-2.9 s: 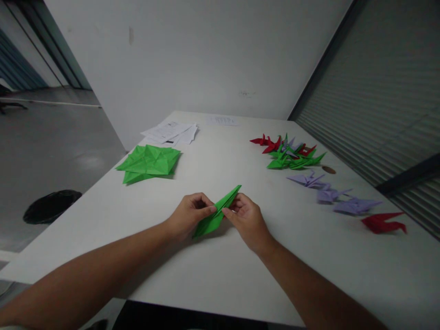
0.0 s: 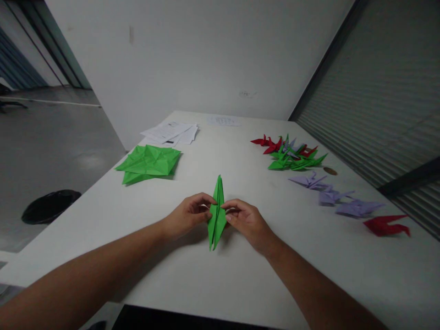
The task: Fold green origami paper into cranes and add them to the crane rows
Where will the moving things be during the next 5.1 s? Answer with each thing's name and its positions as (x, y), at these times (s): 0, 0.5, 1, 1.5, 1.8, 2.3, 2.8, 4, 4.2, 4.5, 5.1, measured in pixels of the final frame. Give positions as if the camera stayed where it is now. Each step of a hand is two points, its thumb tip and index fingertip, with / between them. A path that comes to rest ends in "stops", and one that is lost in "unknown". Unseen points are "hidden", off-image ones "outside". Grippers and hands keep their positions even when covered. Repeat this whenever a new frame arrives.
partly folded green paper crane: (217, 214) (217, 212) (218, 218) (223, 199) (215, 201) (214, 209) (221, 210) (218, 213) stops
left hand: (215, 215)/(215, 206) (215, 214)/(213, 198) (215, 221)/(220, 214) (210, 207)/(213, 200) (219, 217)/(223, 204) (216, 214)/(213, 212) (217, 214)/(216, 207) (218, 211)/(204, 208) (217, 212)/(216, 211) (217, 214)/(219, 209) (219, 214)/(211, 206)
right hand: (225, 216)/(222, 209) (223, 216)/(223, 202) (225, 209)/(231, 195) (237, 201)/(245, 203) (229, 205)/(237, 209) (223, 211)/(226, 207) (221, 213)/(226, 214) (219, 213)/(226, 218) (222, 213)/(231, 208) (224, 215)/(225, 211) (223, 214)/(230, 205)

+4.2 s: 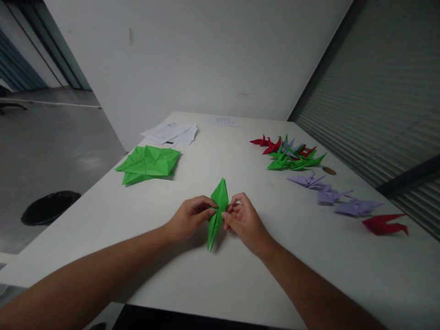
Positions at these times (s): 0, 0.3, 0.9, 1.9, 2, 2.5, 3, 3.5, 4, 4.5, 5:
partly folded green paper crane: (219, 212) (219, 211) (219, 213) (219, 213) (219, 213) (219, 216) (219, 217) (220, 217) (222, 212) (223, 211) (227, 208)
left hand: (216, 211)/(215, 210) (216, 213)/(218, 209) (218, 213)/(210, 205) (217, 215)/(216, 212) (217, 215)/(216, 212) (218, 214)/(215, 217) (221, 220)/(208, 200) (221, 218)/(207, 206) (223, 229)/(212, 207) (227, 234)/(218, 210) (227, 241)/(220, 216)
right hand: (221, 212)/(230, 207) (223, 214)/(225, 210) (222, 213)/(229, 204) (224, 214)/(224, 212) (225, 213)/(223, 213) (221, 217)/(223, 221) (220, 217)/(230, 209) (220, 216)/(232, 203) (222, 212)/(233, 198) (222, 213)/(232, 199) (225, 207)/(235, 196)

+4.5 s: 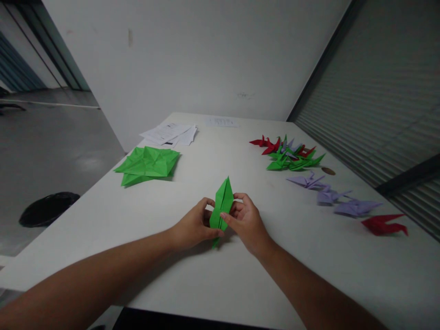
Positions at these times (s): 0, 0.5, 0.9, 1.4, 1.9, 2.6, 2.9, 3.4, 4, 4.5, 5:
partly folded green paper crane: (221, 212) (226, 209) (225, 209) (225, 216) (217, 220) (218, 221) (218, 220) (221, 219) (218, 210) (218, 204) (219, 213)
left hand: (226, 234)/(217, 211) (226, 242)/(219, 216) (223, 234)/(219, 220) (216, 216)/(220, 214) (215, 211)/(213, 206) (219, 215)/(211, 206) (218, 213)/(212, 209) (216, 216)/(216, 217) (216, 216)/(214, 213) (218, 217)/(206, 212) (221, 226)/(209, 210)
right hand: (220, 213)/(231, 199) (224, 208)/(234, 197) (222, 212)/(228, 204) (226, 217)/(225, 218) (229, 218)/(218, 215) (220, 216)/(223, 211) (220, 215)/(225, 211) (223, 215)/(234, 207) (220, 220)/(221, 213) (219, 215)/(228, 213) (219, 212)/(224, 203)

